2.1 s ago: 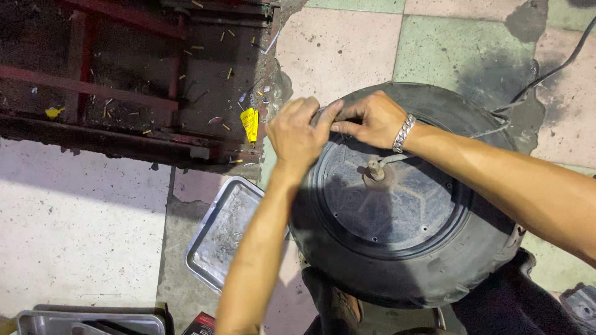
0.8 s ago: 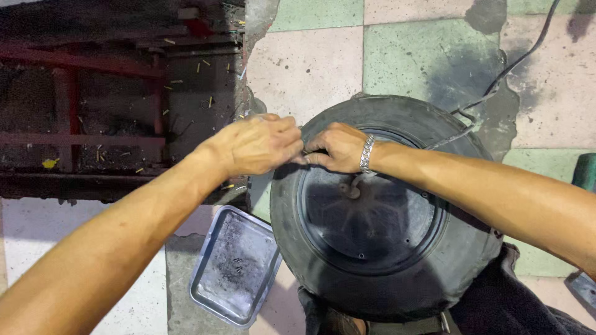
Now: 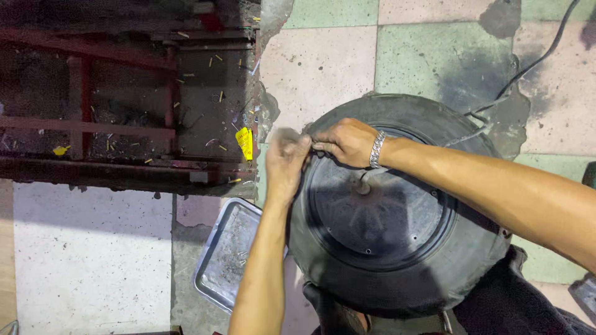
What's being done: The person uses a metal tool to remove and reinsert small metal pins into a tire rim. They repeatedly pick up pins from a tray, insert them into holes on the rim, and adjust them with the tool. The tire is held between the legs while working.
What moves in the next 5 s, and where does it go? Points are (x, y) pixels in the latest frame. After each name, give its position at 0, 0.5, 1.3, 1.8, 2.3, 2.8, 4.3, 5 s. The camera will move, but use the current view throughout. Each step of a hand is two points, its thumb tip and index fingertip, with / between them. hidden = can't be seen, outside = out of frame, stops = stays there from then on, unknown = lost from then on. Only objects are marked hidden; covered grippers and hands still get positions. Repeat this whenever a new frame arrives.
metal hex key: (309, 141) (309, 146) (312, 137) (308, 146) (309, 141) (307, 135) (316, 128) (325, 132)
left hand: (308, 136)/(303, 131) (297, 128)/(304, 119) (296, 133)/(315, 137) (297, 152)/(314, 142) (303, 147)/(313, 137) (293, 126)/(310, 134) (309, 128)/(315, 121) (320, 132)/(320, 126)
right hand: (319, 149)/(320, 146) (318, 161)/(323, 152) (322, 152)/(325, 149) (319, 158)/(327, 155) (321, 154)/(323, 152) (321, 153)/(318, 148) (318, 151)/(320, 146) (320, 148)/(311, 136)

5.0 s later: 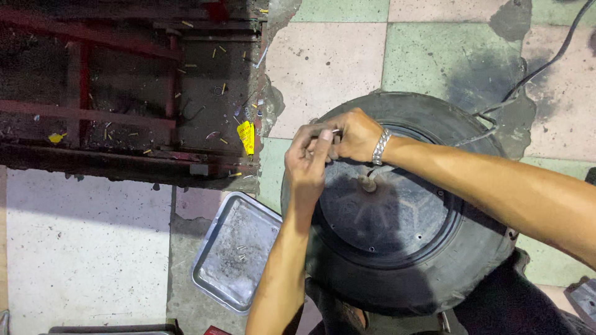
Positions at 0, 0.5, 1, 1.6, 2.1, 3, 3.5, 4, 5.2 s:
metal hex key: (333, 132) (312, 133) (311, 132) (322, 132) (318, 135) (323, 134) (315, 128) (313, 144) (307, 134)
left hand: (330, 133)/(329, 127) (303, 118)/(312, 117) (303, 127)/(309, 124) (325, 134)/(312, 127) (312, 114)/(317, 131) (319, 140)/(305, 128) (311, 138)/(310, 125) (319, 147)/(317, 138) (318, 150)/(318, 145)
right hand: (327, 148)/(318, 136) (320, 155)/(329, 145) (322, 146)/(321, 141) (317, 145)/(329, 139) (321, 156)/(323, 145) (321, 148)/(325, 138) (322, 135)/(309, 113) (317, 147)/(313, 132) (303, 139)/(310, 130)

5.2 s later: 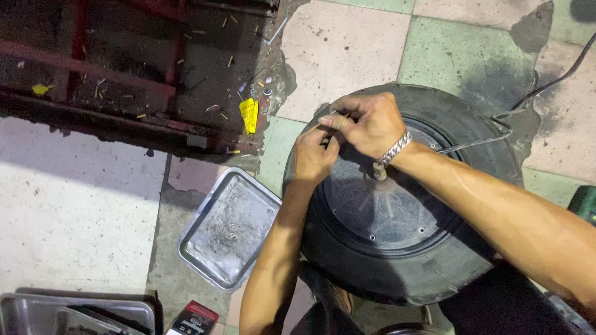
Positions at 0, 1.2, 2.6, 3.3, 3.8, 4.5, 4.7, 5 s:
metal hex key: (328, 119) (361, 106) (350, 112) (355, 100) (393, 88) (366, 99) (374, 98) (399, 110)
left hand: (335, 137)/(335, 132) (302, 140)/(294, 135) (300, 141)/(296, 139) (299, 145)/(295, 144) stops
right hand: (325, 122)/(333, 115) (360, 127)/(355, 127) (352, 135)/(349, 111) (359, 131)/(353, 132) (417, 120)/(403, 122) (398, 127)/(394, 127) (400, 125)/(399, 128) (407, 126)/(394, 90)

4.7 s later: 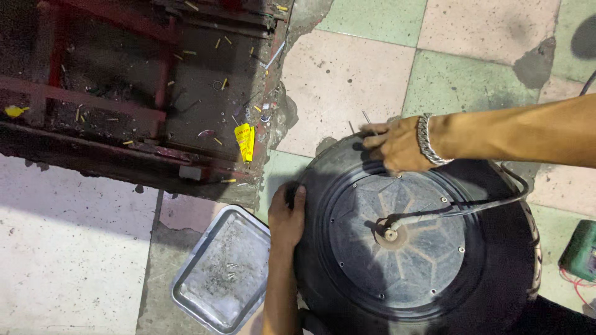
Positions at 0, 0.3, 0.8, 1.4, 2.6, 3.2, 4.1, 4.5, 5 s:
metal hex key: (378, 138) (404, 152) (410, 169) (417, 156) (390, 159) (389, 155) (410, 138) (410, 137) (403, 152)
left hand: (301, 188)/(295, 182) (303, 187)/(293, 182) (302, 186)/(289, 182) (405, 171)/(396, 159) (395, 174)/(390, 169) (375, 168)/(372, 154) (322, 164)/(316, 153) stops
right hand: (406, 168)/(404, 169) (413, 170)/(399, 130) (410, 177)/(418, 164) (435, 135)/(407, 120) (387, 155)/(393, 137) (390, 154)/(411, 164) (412, 174)/(400, 173) (406, 169)/(409, 168) (408, 171)/(403, 162)

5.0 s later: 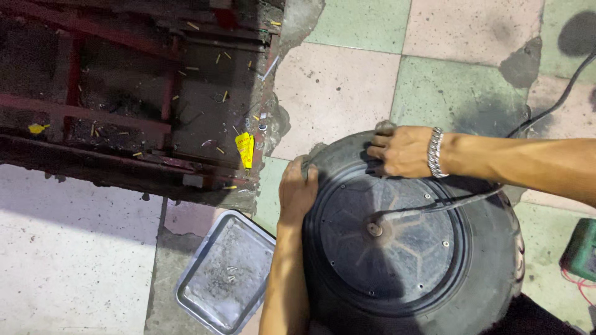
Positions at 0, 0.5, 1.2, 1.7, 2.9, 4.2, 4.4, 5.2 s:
metal hex key: (387, 152) (417, 145) (428, 147) (402, 154) (444, 193) (445, 178) (450, 181) (445, 184)
left hand: (311, 166)/(305, 155) (314, 165)/(302, 164) (315, 162)/(301, 165) (311, 168)/(296, 165) (313, 167)/(296, 165) (313, 165)/(302, 161) (347, 161)/(337, 147) (299, 197)/(285, 188)
right hand: (393, 170)/(389, 162) (392, 174)/(388, 154) (399, 174)/(394, 160) (377, 158)/(379, 152) (465, 192)/(441, 199) (429, 159)/(425, 137) (439, 165)/(438, 162) (452, 193)/(424, 185)

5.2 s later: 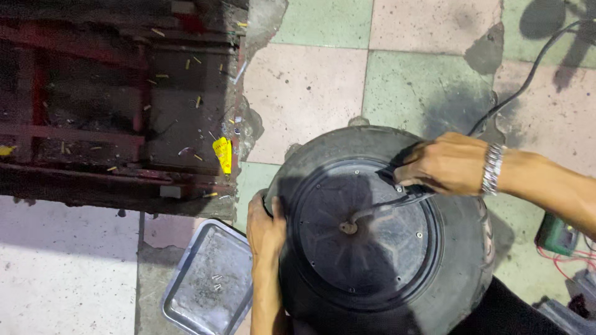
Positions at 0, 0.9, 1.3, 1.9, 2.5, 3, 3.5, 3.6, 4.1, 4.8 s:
metal hex key: (410, 175) (400, 148) (402, 156) (428, 158) (420, 148) (451, 212) (462, 202) (460, 200) (463, 203) (447, 210)
left hand: (275, 198)/(261, 190) (276, 197)/(264, 189) (275, 198)/(264, 191) (268, 205)/(271, 215) (269, 197)/(258, 207) (307, 248)/(302, 240) (344, 267)/(343, 260) stops
right hand: (416, 183)/(390, 177) (415, 183)/(404, 184) (402, 190)/(394, 159) (406, 194)/(411, 169) (401, 193)/(406, 184) (443, 221)/(412, 209) (432, 224)/(423, 219) (434, 224)/(423, 221) (433, 229)/(433, 229) (429, 229)/(430, 225)

